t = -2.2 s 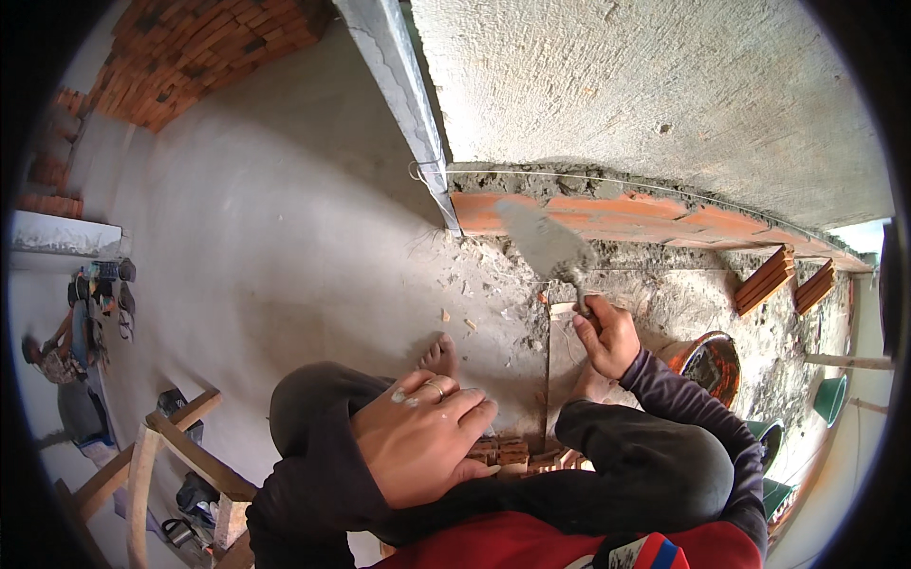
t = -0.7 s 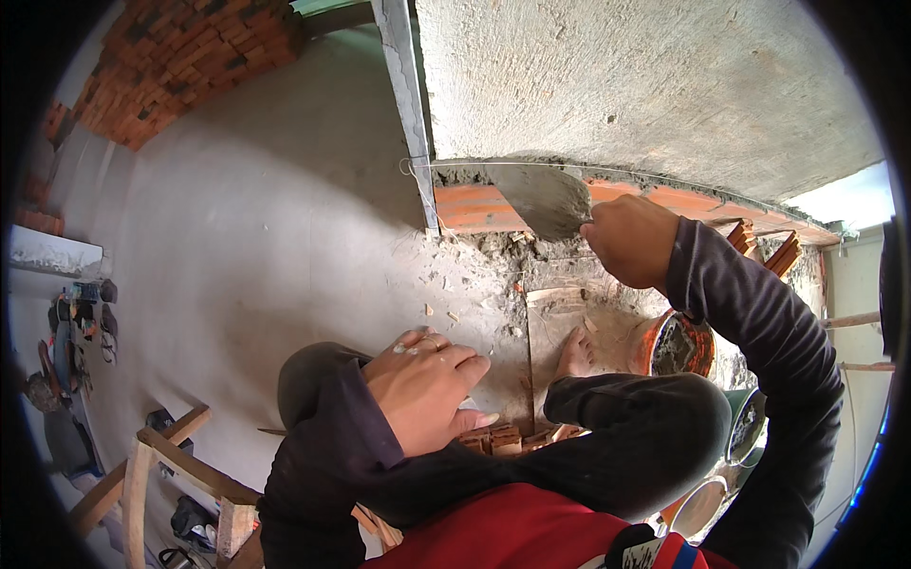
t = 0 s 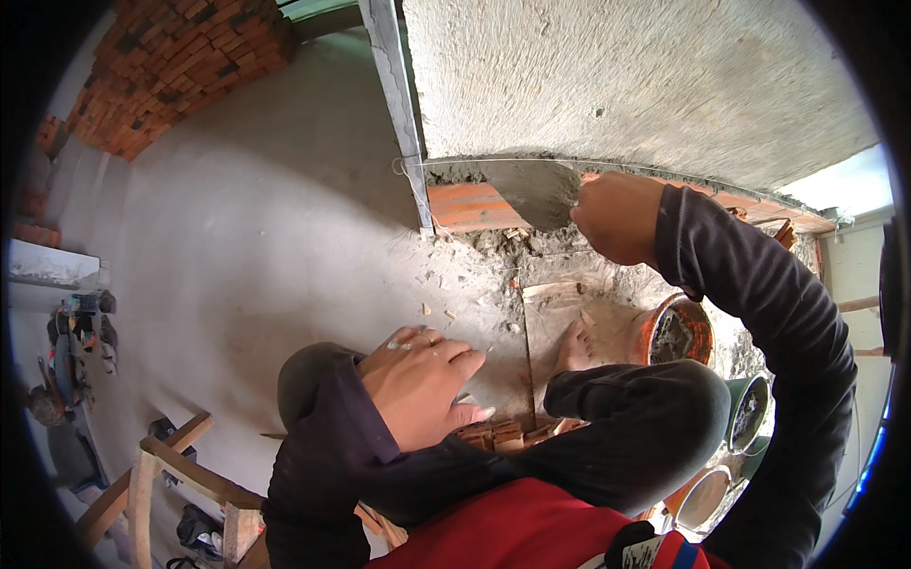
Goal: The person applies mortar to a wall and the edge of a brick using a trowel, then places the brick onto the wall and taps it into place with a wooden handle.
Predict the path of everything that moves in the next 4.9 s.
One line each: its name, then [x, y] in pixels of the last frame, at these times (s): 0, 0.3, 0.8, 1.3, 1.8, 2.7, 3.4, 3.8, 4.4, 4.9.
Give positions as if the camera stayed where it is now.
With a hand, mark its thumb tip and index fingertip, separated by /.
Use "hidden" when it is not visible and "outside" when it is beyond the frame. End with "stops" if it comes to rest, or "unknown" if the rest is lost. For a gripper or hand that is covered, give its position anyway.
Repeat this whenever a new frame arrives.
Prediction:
steel trowel with wooden handle: [542, 195] [548, 198] [535, 202] [510, 214] [507, 208] [590, 271] [514, 212] [568, 218] [553, 199] [595, 201]
right hand: [592, 228]/[605, 226] [595, 238]/[607, 238] [579, 230]/[602, 233] [559, 221]/[586, 254] [555, 218]/[572, 251] [634, 304]/[638, 315] [531, 272]/[540, 262] [581, 279]/[587, 272] [591, 244]/[605, 240] [637, 233]/[647, 237]

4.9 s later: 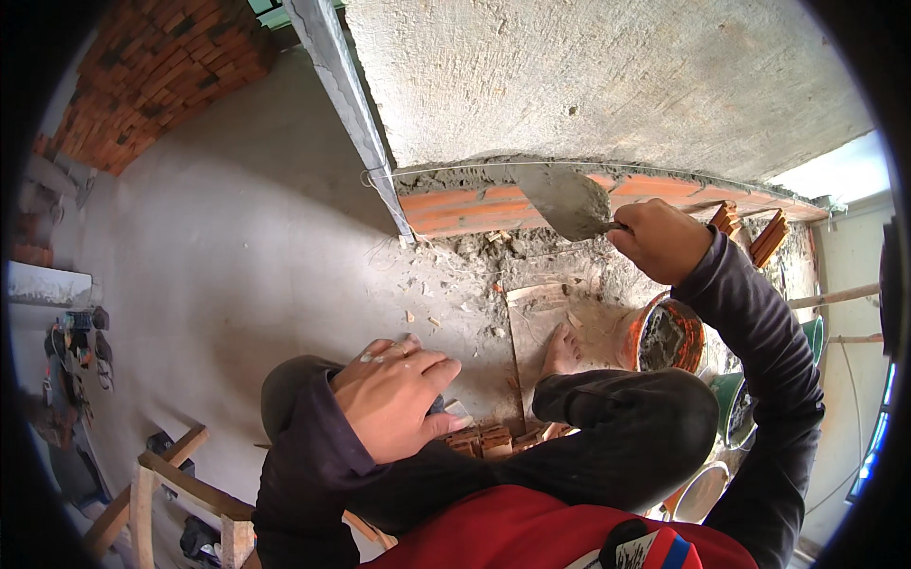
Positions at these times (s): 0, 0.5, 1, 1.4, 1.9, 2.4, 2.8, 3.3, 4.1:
steel trowel with wooden handle: [572, 203] [598, 205] [565, 215] [558, 234] [540, 216] [575, 225] [589, 206] [595, 213] [573, 226]
right hand: [617, 236]/[628, 239] [642, 240]/[651, 242] [584, 281]/[590, 275] [561, 286]/[568, 291] [546, 266]/[557, 269] [599, 283]/[608, 285] [620, 245]/[633, 247] [633, 252]/[642, 259] [579, 280]/[588, 284]

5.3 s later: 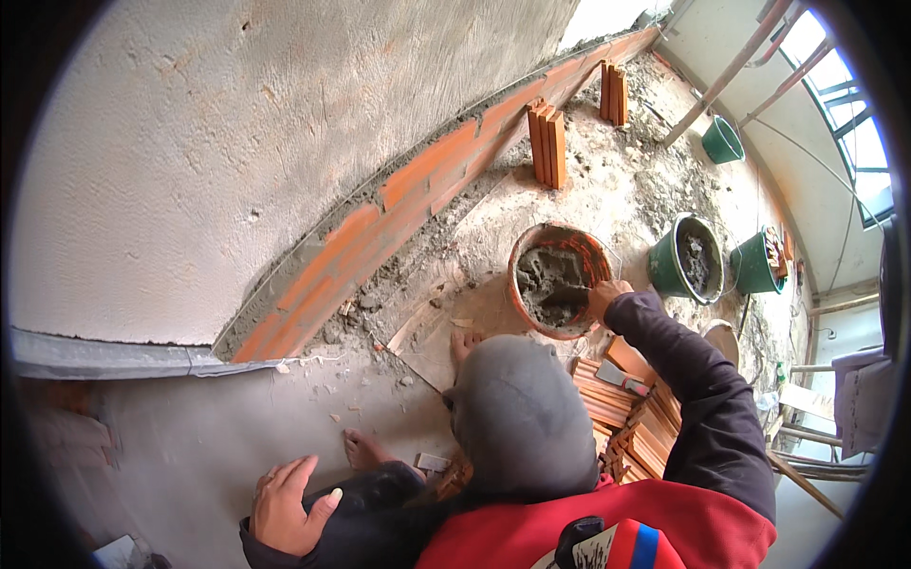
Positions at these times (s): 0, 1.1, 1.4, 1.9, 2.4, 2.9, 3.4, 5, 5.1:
steel trowel with wooden handle: [568, 299] [567, 300] [567, 300] [567, 300] [567, 300] [567, 300] [567, 300] [672, 265] [673, 263]
long grooved orange brick: [555, 149] [586, 151] [515, 223] [341, 404] [336, 429] [333, 419] [294, 432] [285, 466] [285, 466]
green bucket of mortar: [689, 259] [689, 259] [689, 259] [689, 259] [686, 258] [647, 261] stops
left hand: [343, 499]/[312, 462] [373, 422]/[363, 399] [453, 296]/[471, 274] [312, 383]/[340, 374] [327, 418]/[326, 405] [334, 408]/[325, 391] [286, 414]/[284, 395] [229, 472]/[261, 434] [230, 473]/[261, 433]
right hand: [597, 307]/[602, 306] [594, 153]/[609, 128] [567, 223]/[571, 185] [689, 247]/[685, 248] [691, 274]/[684, 268] [648, 303]/[629, 305] [633, 283]/[639, 285] [693, 294]/[695, 293] [696, 287]/[697, 287]

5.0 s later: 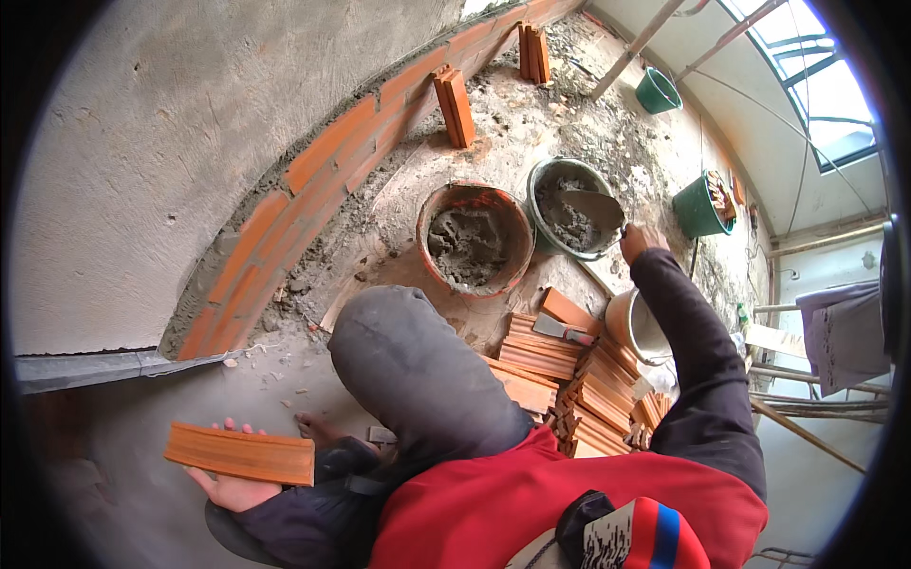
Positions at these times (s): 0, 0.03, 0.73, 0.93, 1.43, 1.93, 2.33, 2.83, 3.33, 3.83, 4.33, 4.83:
steel trowel with wooden handle: [598, 211] [599, 209] [578, 235] [581, 236] [584, 217] [376, 190] [232, 353] [216, 360] [248, 356] [248, 382] [476, 118] [603, 214]
long grooved orange brick: [241, 454] [241, 454] [244, 453] [245, 453] [248, 439] [247, 378] [234, 401] [233, 408] [251, 402] [253, 416] [247, 434] [238, 439]
left hand: [189, 463]/[210, 423] [190, 465]/[211, 422] [196, 464]/[214, 427] [198, 463]/[216, 428] [200, 448]/[219, 410] [205, 402]/[219, 348] [210, 431]/[216, 378] [208, 434]/[211, 377] [209, 421]/[214, 375] [202, 427]/[215, 379] [193, 446]/[202, 406] [194, 444]/[203, 407]
right hand: [623, 237]/[627, 237] [627, 231]/[629, 230] [605, 240]/[605, 238] [609, 248]/[606, 241] [616, 247]/[617, 255] [533, 259]/[504, 255] [339, 441]/[298, 402] [336, 437]/[278, 404] [364, 434]/[356, 395] [334, 402]/[362, 418] [582, 174]/[584, 157] [631, 224]/[633, 223]

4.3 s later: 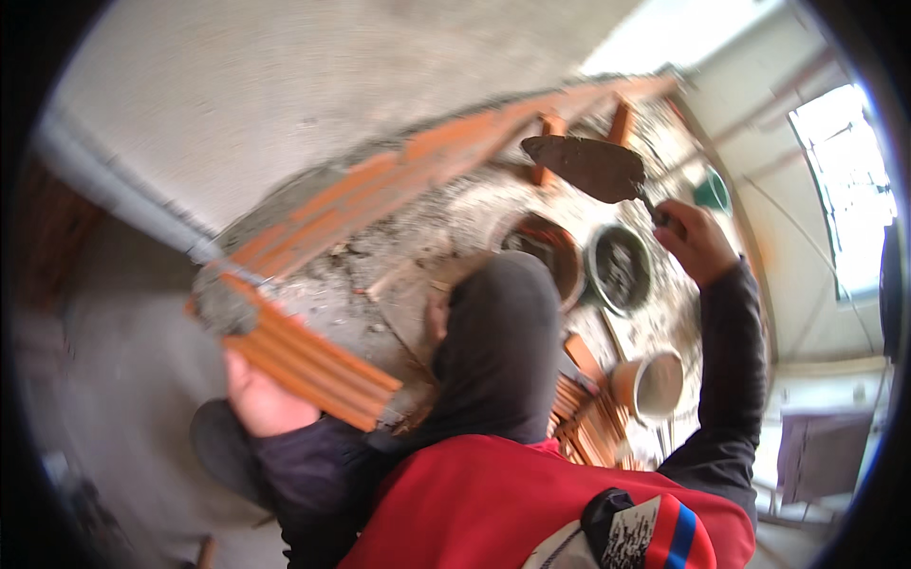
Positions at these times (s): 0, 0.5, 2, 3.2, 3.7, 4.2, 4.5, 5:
steel trowel with wooden handle: [595, 166] [642, 284] [628, 302] [616, 283] [639, 228] [415, 260] [396, 265] [412, 285]
long grooved orange brick: [295, 351] [268, 357] [284, 351] [313, 330] [365, 271] [326, 291] [314, 294] [296, 298]
left hand: [226, 341]/[260, 306] [219, 343]/[247, 311] [232, 340]/[257, 310] [258, 313]/[284, 283] [291, 259]/[327, 223] [260, 290]/[283, 239] [249, 298]/[273, 243] [234, 303]/[252, 250]
right hand: [659, 235]/[662, 224] [663, 300]/[665, 300] [649, 324]/[649, 319] [628, 304]/[629, 309] [675, 294]/[661, 289] [511, 368]/[496, 322] [498, 375]/[481, 327] [525, 378]/[507, 338]

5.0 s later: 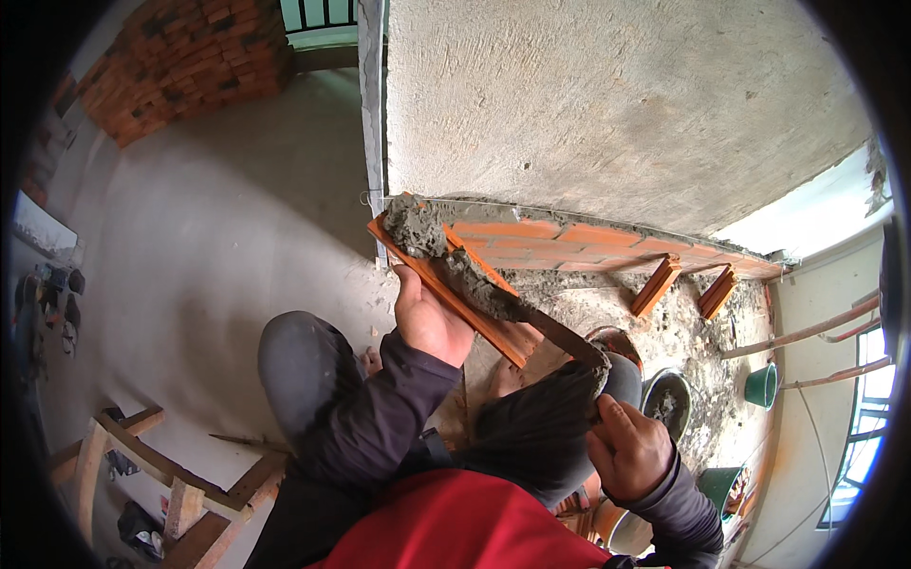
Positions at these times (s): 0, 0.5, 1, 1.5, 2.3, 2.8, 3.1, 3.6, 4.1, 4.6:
steel trowel with wooden handle: [555, 333] [549, 332] [641, 315] [691, 425] [655, 439] [656, 444] [666, 428] [693, 363] [603, 325] [605, 305]
long grooved orange brick: [455, 289] [437, 281] [435, 279] [398, 291] [400, 296] [401, 298] [417, 296] [494, 282] [456, 280] [440, 280]
left hand: [401, 258]/[441, 229] [384, 254]/[422, 224] [373, 252]/[411, 224] [370, 265]/[380, 243] unknown
right hand: [596, 439]/[602, 403] [605, 436]/[607, 422] [677, 423]/[674, 406] [704, 445]/[704, 446] [677, 448]/[678, 448] [661, 476]/[660, 476] [668, 464]/[667, 466] [706, 424]/[699, 427] [650, 409]/[657, 383] [647, 403]/[658, 376]

